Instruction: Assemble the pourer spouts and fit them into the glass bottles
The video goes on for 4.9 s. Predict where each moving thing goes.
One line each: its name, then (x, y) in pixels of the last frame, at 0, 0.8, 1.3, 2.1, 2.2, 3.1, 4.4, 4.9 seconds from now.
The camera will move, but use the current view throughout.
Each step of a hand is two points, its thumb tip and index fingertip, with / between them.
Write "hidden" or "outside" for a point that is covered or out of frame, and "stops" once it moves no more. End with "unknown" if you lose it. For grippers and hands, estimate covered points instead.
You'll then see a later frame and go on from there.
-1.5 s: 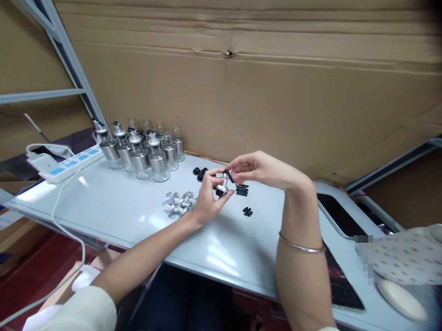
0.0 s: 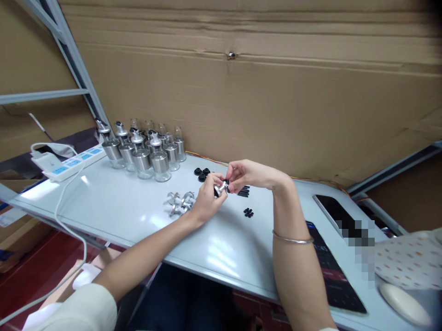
silver pourer spout with black stopper: (220, 189) (221, 191) (221, 191) (224, 191) (224, 191) (220, 190) (211, 168) (253, 141)
black spout lever: (227, 183) (227, 188) (226, 187) (231, 184) (232, 183) hidden (219, 153) (268, 129)
left hand: (224, 190)/(221, 185) (225, 192)/(220, 187) (230, 194)/(222, 179) (231, 193)/(230, 181) (230, 193)/(229, 181) (228, 191)/(226, 179) (210, 171)/(214, 159) (177, 137)/(176, 135)
right hand: (228, 191)/(230, 179) (227, 192)/(223, 178) (227, 191)/(222, 177) (231, 185)/(227, 183) (233, 185)/(227, 181) (224, 185)/(226, 187) (213, 151)/(216, 163) (252, 126)/(254, 136)

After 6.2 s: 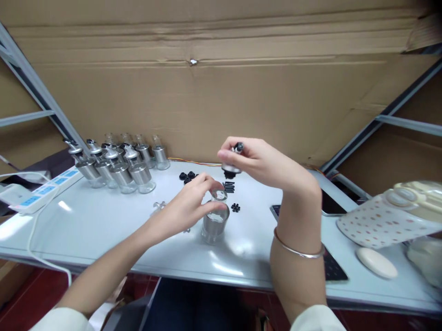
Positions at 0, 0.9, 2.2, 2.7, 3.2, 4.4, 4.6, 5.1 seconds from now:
silver pourer spout with black stopper: (231, 166) (215, 186) (209, 192) (209, 193) (211, 192) (211, 194) (211, 196) (204, 182)
black spout lever: (238, 148) (217, 173) (210, 178) (209, 182) (204, 182) (207, 185) (208, 185) (204, 171)
glass bottle with steel sleeve: (215, 219) (210, 211) (204, 215) (205, 216) (204, 215) (207, 219) (208, 220) (209, 213)
left hand: (224, 204)/(223, 195) (225, 206)/(221, 209) (208, 187)/(215, 205) (208, 187)/(216, 203) (206, 187)/(218, 189) (210, 194)/(216, 192) (212, 194)/(217, 193) (212, 179)/(209, 177)
right hand: (216, 151)/(228, 165) (213, 184)/(215, 186) (215, 186)/(207, 186) (215, 189)/(210, 191) (211, 180)/(206, 178) (253, 246)/(271, 268) (253, 246)/(271, 268) (259, 250)/(278, 272)

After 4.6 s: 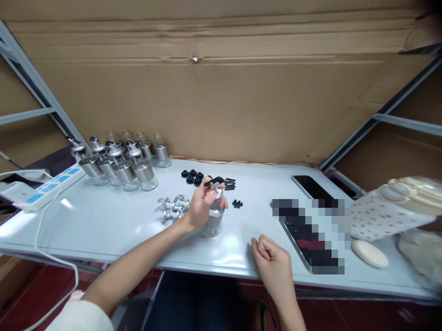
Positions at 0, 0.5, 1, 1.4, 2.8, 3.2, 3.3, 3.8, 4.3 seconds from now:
silver pourer spout with black stopper: (216, 191) (208, 177) (167, 130) (161, 141) (151, 141) stops
black spout lever: (213, 181) (208, 166) (167, 120) (160, 131) (148, 133) stops
glass bottle with steel sleeve: (213, 214) (212, 205) (165, 154) (163, 160) (157, 160) stops
glass bottle with steel sleeve: hidden hidden hidden hidden hidden (122, 137) (114, 126) (40, 104) (107, 170)
left hand: (216, 189)/(221, 189) (218, 175)/(213, 174) (177, 132)/(168, 127) (169, 144)/(159, 136) unknown
right hand: (255, 240)/(272, 260) (261, 243)/(279, 263) (261, 251)/(277, 266) (258, 253)/(280, 273) (254, 249)/(273, 267) (254, 246)/(273, 266) (254, 245)/(272, 264) (251, 247)/(271, 265) (254, 246)/(270, 267)

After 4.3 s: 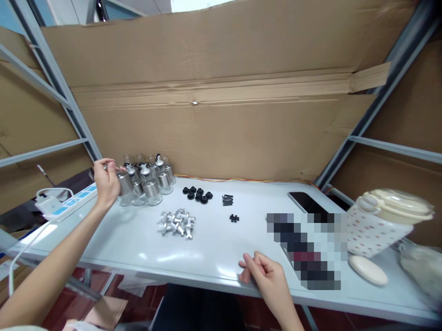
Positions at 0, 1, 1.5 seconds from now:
glass bottle with steel sleeve: (124, 186) (137, 188) (137, 188)
left hand: (111, 162)/(113, 161) (133, 170)/(133, 166) (134, 157)/(129, 159)

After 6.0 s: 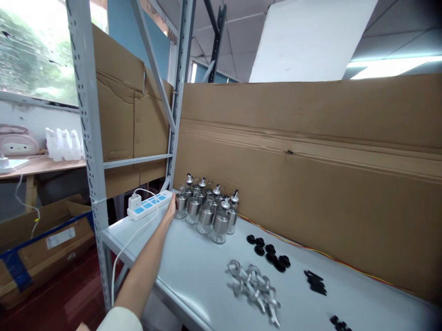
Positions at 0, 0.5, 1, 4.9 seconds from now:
left hand: (179, 194)/(179, 192) (177, 194)/(177, 191) (207, 212)/(199, 193) (320, 328)/outside

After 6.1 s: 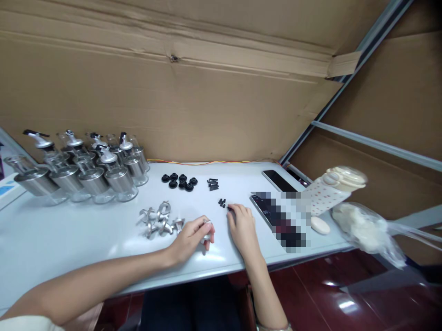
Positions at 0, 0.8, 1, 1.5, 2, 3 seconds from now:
small black plug: (227, 207) (214, 212) (216, 215) (222, 216) (225, 214) (213, 221)
right hand: (230, 213)/(225, 208) (218, 219)/(212, 208) (220, 218)/(213, 217) (225, 215)/(221, 219) (227, 216)/(222, 217) (215, 222)/(213, 223)

